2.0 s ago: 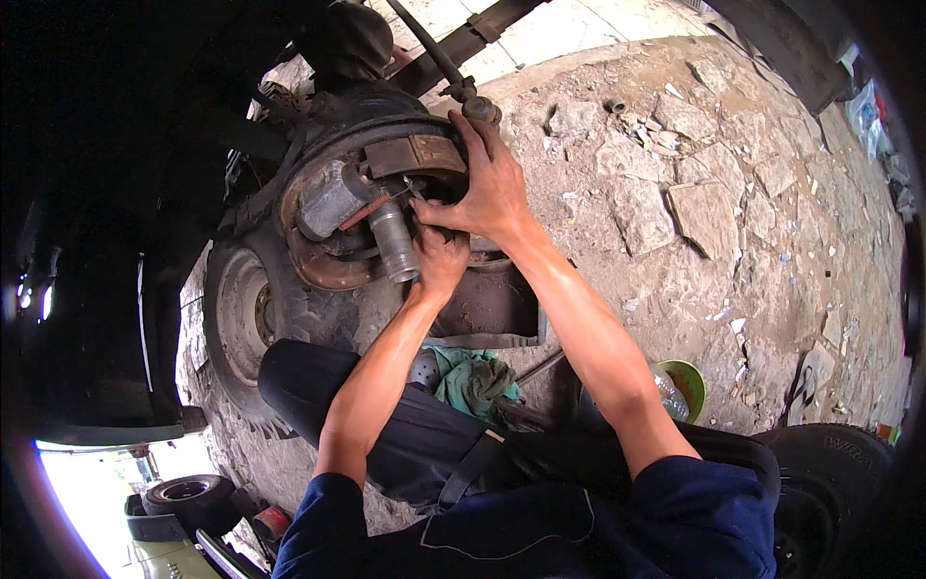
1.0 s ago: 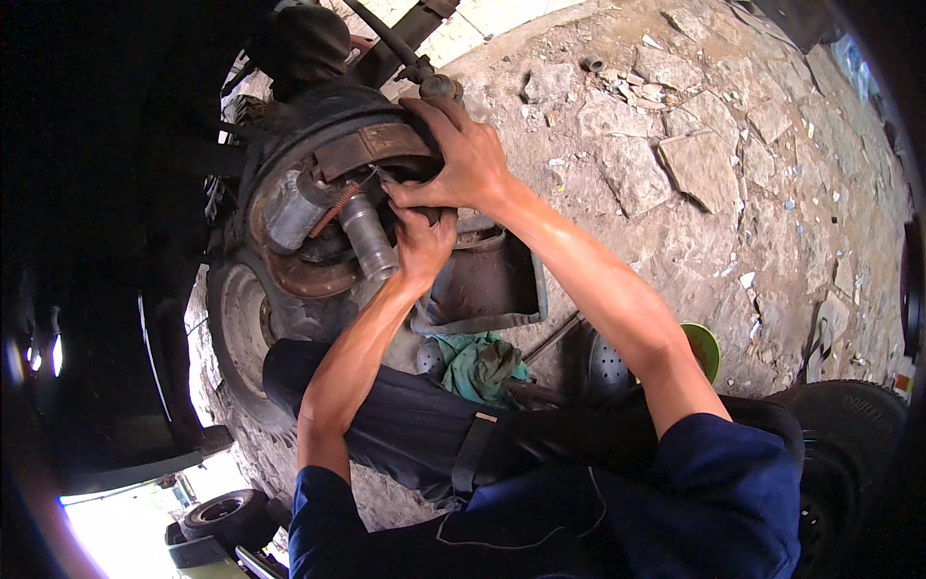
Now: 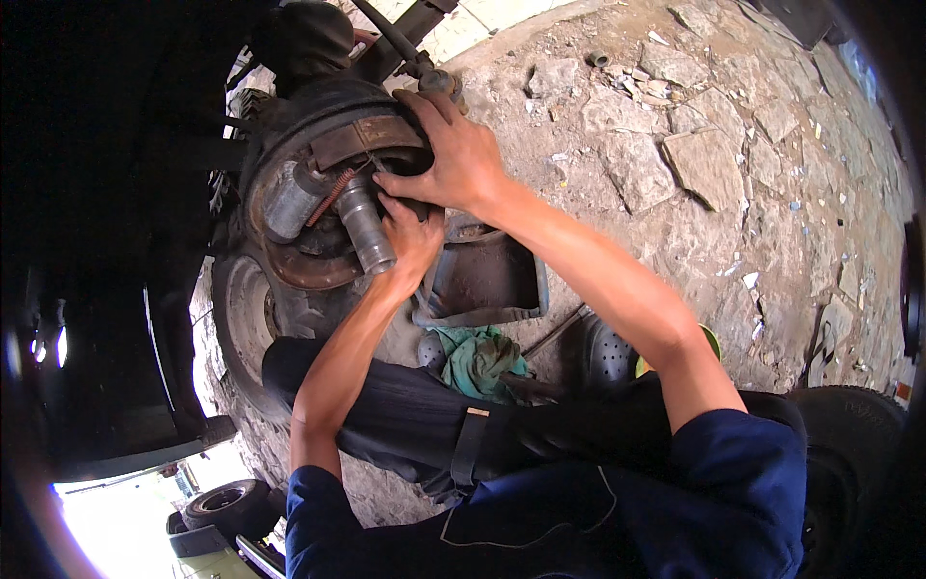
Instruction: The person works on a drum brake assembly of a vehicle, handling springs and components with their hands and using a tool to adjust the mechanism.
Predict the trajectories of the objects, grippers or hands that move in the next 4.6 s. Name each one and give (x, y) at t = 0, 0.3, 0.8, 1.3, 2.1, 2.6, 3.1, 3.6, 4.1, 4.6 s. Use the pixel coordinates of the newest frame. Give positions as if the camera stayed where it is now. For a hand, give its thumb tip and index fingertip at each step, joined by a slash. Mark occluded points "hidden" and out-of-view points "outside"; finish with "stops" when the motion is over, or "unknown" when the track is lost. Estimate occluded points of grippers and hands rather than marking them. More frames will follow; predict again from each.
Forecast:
reddish brake return spring: (328, 198) (330, 199) (335, 197) (348, 192) (347, 188) hidden hidden hidden hidden hidden
dark-handled screwdriver: (380, 171) (385, 171) (408, 184) (416, 182) (431, 202) (441, 214) (489, 280) (398, 310) (407, 307) (434, 308)
metal hammer: hidden hidden (585, 266) (571, 203) (424, 191) (415, 177) (532, 207) (576, 232) (577, 252) (564, 272)
left hand: (435, 202)/(393, 178) (434, 201)/(398, 182) (426, 188)/(396, 183) (438, 188)/(407, 183) (443, 211)/(426, 197) (461, 219)/(432, 207) (483, 308)/(471, 275) (390, 333)/(381, 313) (401, 330)/(395, 307) (438, 333)/(425, 316)
right hand: (387, 180)/(405, 92) (384, 185)/(408, 92) (575, 268)/(597, 252) (566, 219)/(586, 216) (444, 201)/(475, 169) (441, 184)/(473, 160) (533, 214)/(551, 201) (581, 233)/(607, 236) (567, 225)/(588, 226) (427, 305)/(431, 318)

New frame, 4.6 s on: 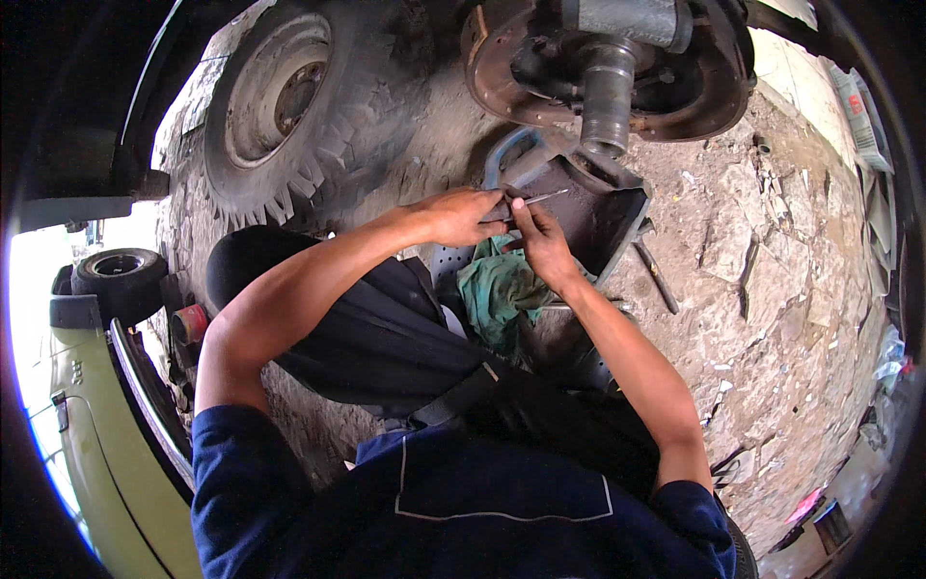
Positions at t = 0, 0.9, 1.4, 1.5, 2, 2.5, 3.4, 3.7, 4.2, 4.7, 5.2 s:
reddish brake return spring: hidden (432, 208) (432, 208) (432, 208) (432, 208) (472, 207) (607, 211) (705, 160) (704, 158) (729, 130) (688, 74)
dark-handled screwdriver: (517, 204) (426, 279) (442, 246) (425, 283) (527, 199) (640, 243) (627, 264) (631, 258) (651, 271) stops
left hand: (506, 231)/(495, 203) (434, 157)/(408, 161) (432, 152)/(417, 148) (427, 147)/(415, 145) (431, 151)/(412, 159) (436, 213)/(430, 205) (612, 230)/(614, 206) (712, 169)/(715, 169) (716, 158)/(713, 164) (628, 5)/(706, 109) (644, 27)/(663, 26)
right hand: (519, 198)/(501, 210) (404, 305)/(417, 295) (412, 253)/(435, 272) (400, 276)/(420, 293) (507, 211)/(530, 221) (622, 233)/(636, 249) (626, 250)/(629, 254) (635, 239)/(644, 252) (798, 157)/(760, 146) (819, 177)/(784, 163) (778, 181)/(735, 175)

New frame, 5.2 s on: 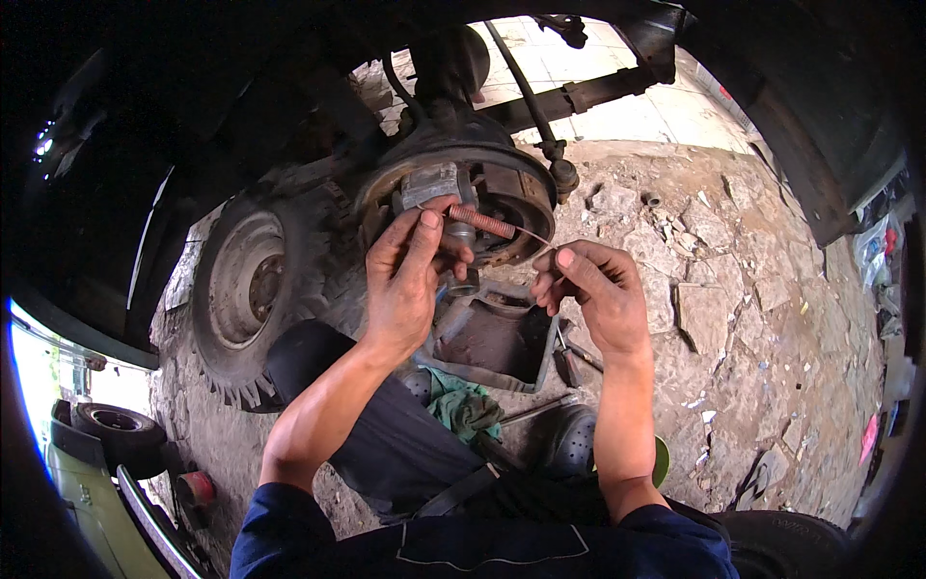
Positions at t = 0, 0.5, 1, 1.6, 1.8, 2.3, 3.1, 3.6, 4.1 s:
reddish brake return spring: (482, 221) (498, 248) (492, 263) (471, 246) (469, 268) (469, 282) (475, 290) (478, 256) (444, 236)
left hand: (430, 219)/(454, 201) (448, 232)/(463, 217) (451, 237)/(460, 206) (431, 213)/(434, 209) (440, 230)/(439, 233) (451, 224)/(444, 250) (400, 208)/(412, 238) (310, 193)/(326, 215) (332, 203)/(345, 225)
right hand: (567, 252)/(543, 266) (537, 272)/(525, 271) (518, 298)/(514, 292) (508, 300)/(508, 287) (511, 286)/(511, 275) (507, 268)/(503, 285) (474, 313)/(484, 311) (493, 266)/(495, 256) (460, 249)/(458, 233)

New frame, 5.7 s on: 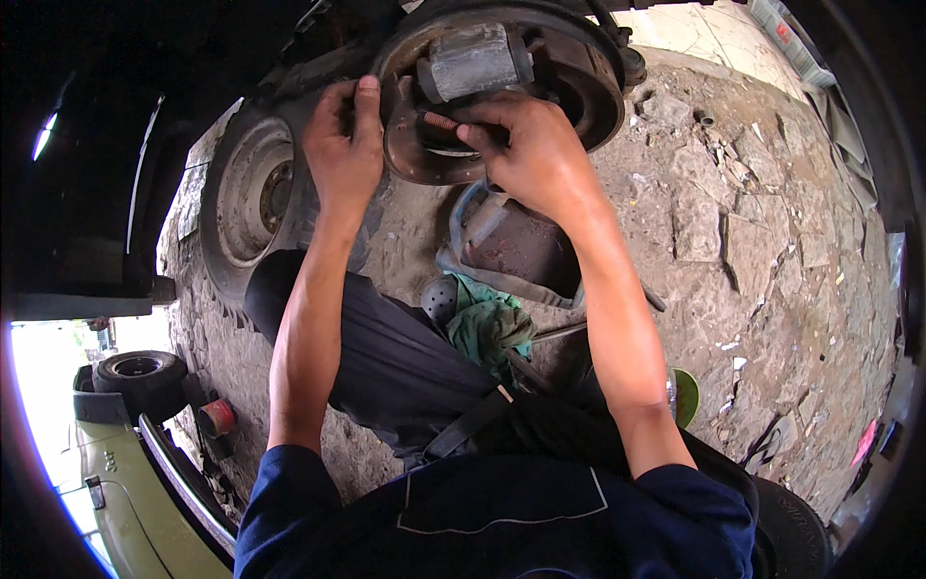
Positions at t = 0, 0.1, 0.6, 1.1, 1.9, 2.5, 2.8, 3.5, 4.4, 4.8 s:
reddish brake return spring: (443, 123) (429, 133) (433, 133) (435, 123) (438, 126) (448, 116) (459, 110) (457, 117) (450, 105) (450, 103)
right hand: (469, 134)/(464, 119) (452, 148)/(453, 131) (450, 148)/(450, 134) (460, 125)/(456, 112) (461, 129)/(466, 120) (470, 116)/(471, 106) (494, 120)/(499, 101) (511, 123)/(541, 108) (527, 110)/(533, 99) (518, 102)/(522, 89)

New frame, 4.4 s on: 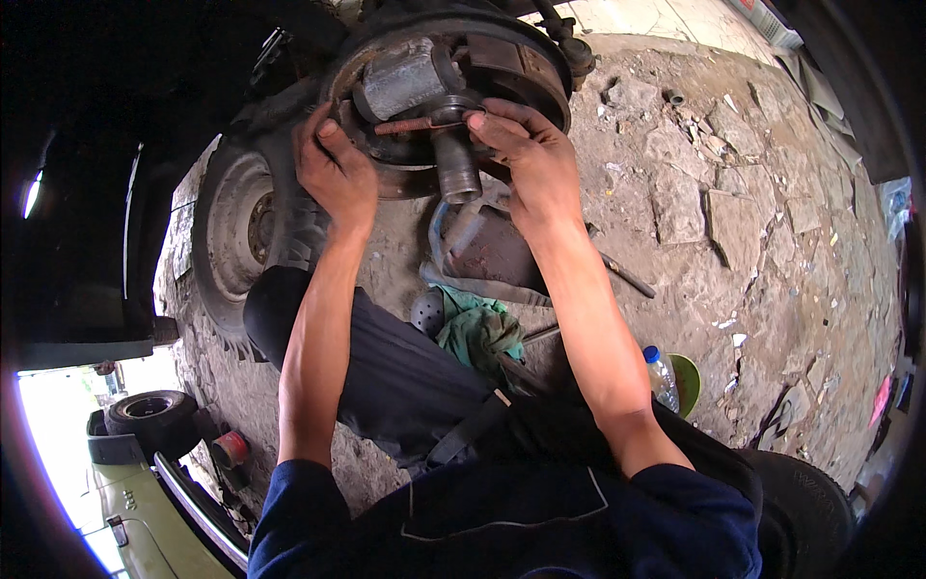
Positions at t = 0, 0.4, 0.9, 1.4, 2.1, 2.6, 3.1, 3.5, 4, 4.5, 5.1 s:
reddish brake return spring: (404, 126) (401, 124) (407, 130) (404, 135) (415, 127) (417, 125) (413, 125) (420, 123) (423, 125) (419, 130) (416, 130)
left hand: (330, 119)/(330, 106) (315, 122)/(321, 108) (340, 125)/(321, 106) (434, 131)/(449, 129) (455, 122)/(466, 118) (460, 113)/(470, 113) (457, 111)/(467, 105) (461, 117)/(467, 113) (459, 121)/(468, 121) (411, 129)/(424, 125) (416, 127)/(433, 125)
right hand: (477, 120)/(485, 107) (466, 113)/(472, 99) (484, 118)/(504, 114) (488, 125)/(506, 117) (493, 129)/(554, 55) (517, 110)/(555, 57) (556, 106)/(569, 85) (500, 120)/(494, 129) (494, 118)/(485, 120) (493, 120)/(484, 125) (608, 270)/(614, 255)

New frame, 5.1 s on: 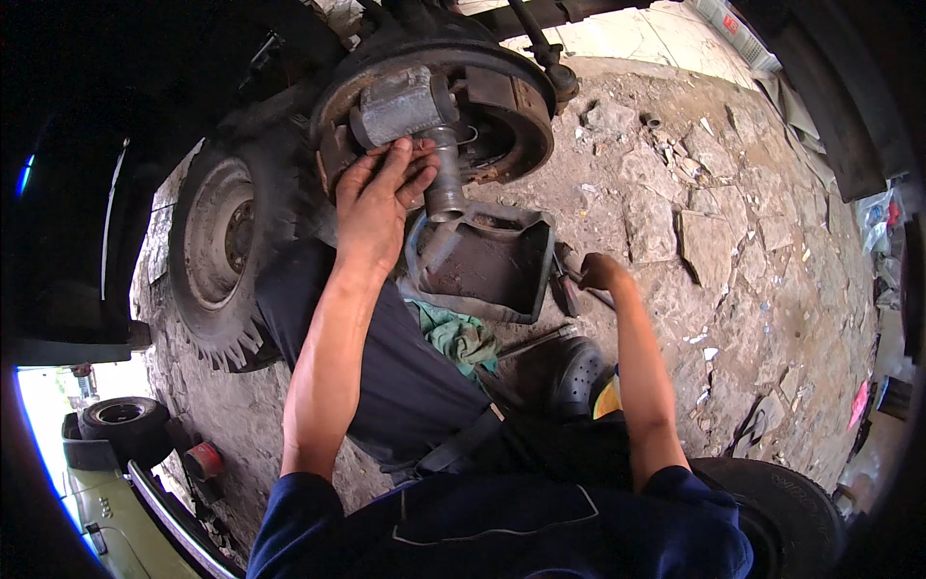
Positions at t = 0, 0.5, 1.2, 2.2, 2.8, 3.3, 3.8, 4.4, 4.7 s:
reddish brake return spring: (401, 146) (403, 143) (400, 145) (398, 146) (404, 142) (398, 141) (400, 143) (392, 166) (392, 166)
dark-handled screwdriver: (564, 287) (567, 289) (528, 192) (507, 159) (533, 155) (532, 142) (531, 152) (543, 155) (527, 205)
left hand: (402, 143)/(417, 142) (397, 141)/(410, 138) (400, 141)/(413, 140) (398, 141)/(408, 139) (400, 143)/(415, 139) (505, 155)/(472, 137) (511, 147)/(478, 129) (528, 178)/(494, 149) (461, 232)/(450, 225)
right hand: (579, 287)/(586, 272) (557, 276)/(570, 274) (515, 192)/(533, 195) (460, 154)/(507, 150) (466, 144)/(560, 128) (482, 151)/(548, 128) (480, 170)/(504, 134) (499, 185)/(506, 178) (487, 201)/(490, 202)

